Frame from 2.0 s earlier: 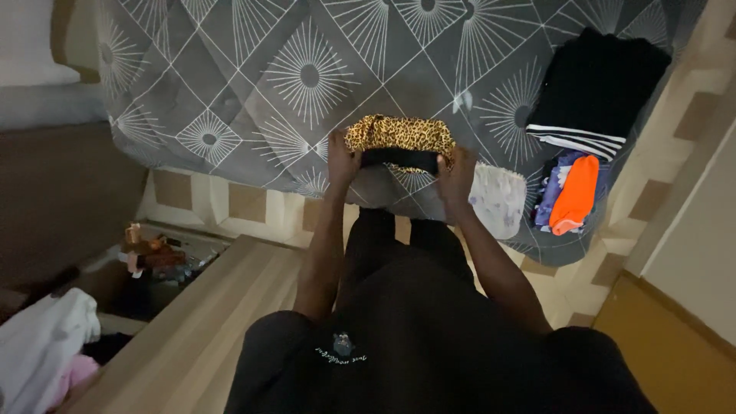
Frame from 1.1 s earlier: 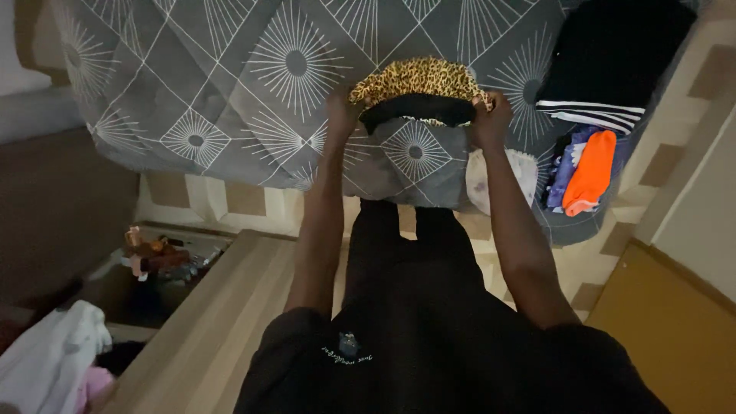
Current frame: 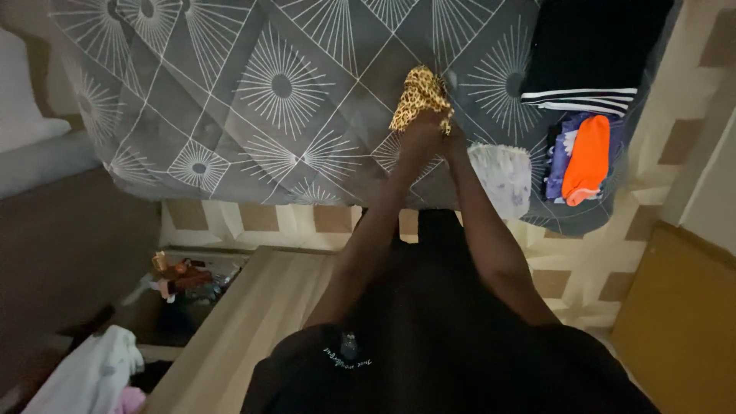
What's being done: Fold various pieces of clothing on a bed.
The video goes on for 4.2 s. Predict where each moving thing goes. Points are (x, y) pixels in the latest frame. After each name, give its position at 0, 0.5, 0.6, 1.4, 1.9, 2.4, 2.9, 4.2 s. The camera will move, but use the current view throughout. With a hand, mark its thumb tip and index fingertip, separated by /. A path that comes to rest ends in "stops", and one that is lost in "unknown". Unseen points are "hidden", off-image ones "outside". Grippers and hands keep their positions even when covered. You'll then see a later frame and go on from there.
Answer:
leopard-print bonnet: (422, 99) (421, 112) (422, 112) (423, 120) (462, 119) (616, 65) (608, 76) (608, 76)
left hand: (434, 128)/(443, 107) (411, 122)/(421, 96) (417, 124)/(417, 90) (418, 110)/(405, 85) (450, 106)/(454, 99) (614, 71)/(622, 31) (511, 145)/(520, 142) (330, 379)/(326, 370)
right hand: (435, 127)/(437, 117) (451, 125)/(445, 131) (445, 125)/(451, 128) (437, 143)/(447, 138) (480, 142)/(494, 133) (618, 106)/(635, 96) (558, 138)/(565, 135) (326, 302)/(330, 304)

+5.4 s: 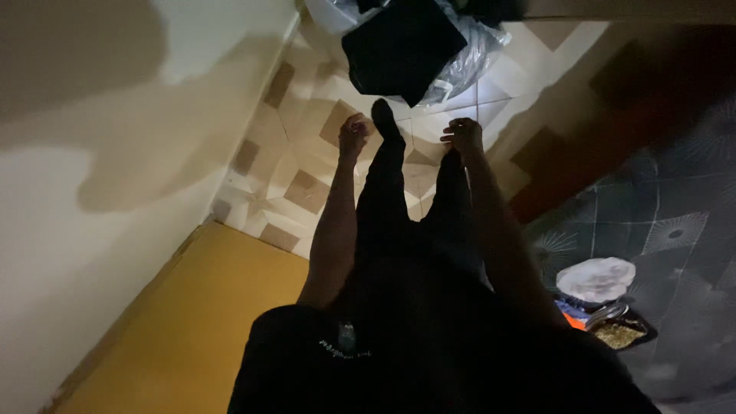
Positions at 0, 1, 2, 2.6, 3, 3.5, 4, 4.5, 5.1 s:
black rectangular garment: (403, 48) (400, 25) (524, 191) (716, 260) outside outside outside outside outside
left hand: (364, 118)/(363, 112) (386, 79)/(377, 59) (463, 132)/(464, 126) (656, 162)/(659, 152) outside outside outside outside outside
right hand: (456, 120)/(450, 121) (448, 27)/(457, 25) (606, 208)/(616, 198) outside outside outside (714, 238)/(704, 242) (702, 235)/(703, 239) (709, 243)/(702, 244)

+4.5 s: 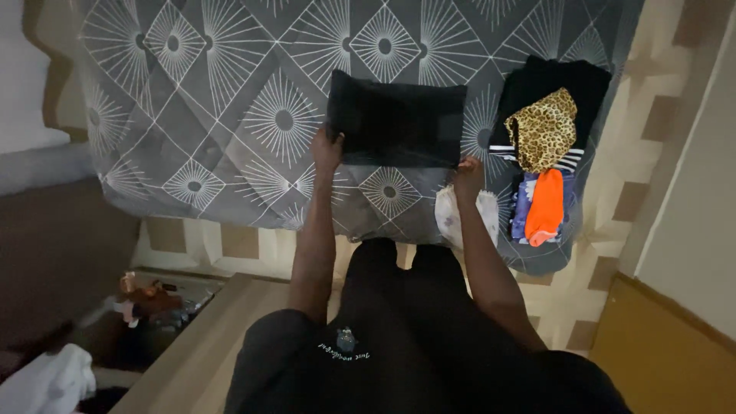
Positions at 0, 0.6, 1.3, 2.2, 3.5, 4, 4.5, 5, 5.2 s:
black rectangular garment: (397, 122) (431, 112) (447, 117) (588, 113) (704, 69) stops
left hand: (344, 134)/(333, 128) (434, 142)/(425, 124) (420, 133)/(413, 128) (515, 138)/(504, 114) (476, 173)/(475, 162) (435, 224)/(433, 221) (415, 246)/(413, 242) (399, 237)/(392, 235) (389, 239)/(381, 235)
right hand: (461, 163)/(464, 161) (465, 171)/(467, 169) (457, 155)/(467, 149) (561, 146)/(571, 143) (499, 171)/(496, 152) (468, 175)/(463, 170) (450, 176)/(445, 175) (432, 195)/(422, 195) (424, 206)/(416, 207)

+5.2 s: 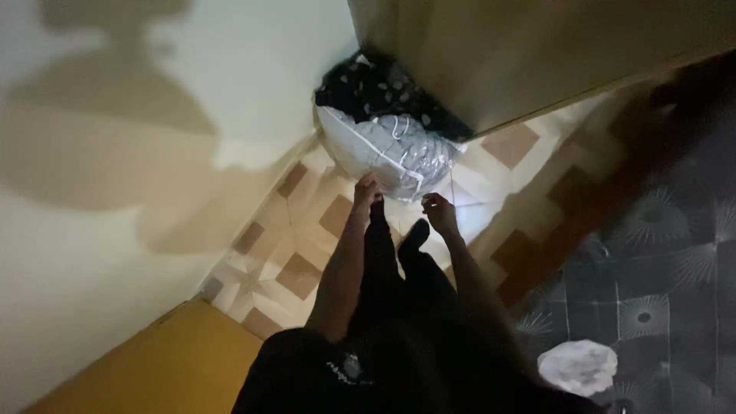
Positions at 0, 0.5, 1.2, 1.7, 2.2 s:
black polka-dot garment: (379, 92) (364, 57) (345, 104) (492, 258) (561, 379)
left hand: (378, 176)/(376, 167) (378, 104)/(368, 87) (416, 156)/(418, 155) (554, 282)/(562, 272) (465, 224)/(462, 204)
right hand: (425, 204)/(423, 197) (426, 199)/(428, 195) (401, 192)/(422, 168) (511, 218)/(532, 226) (607, 289)/(598, 263)

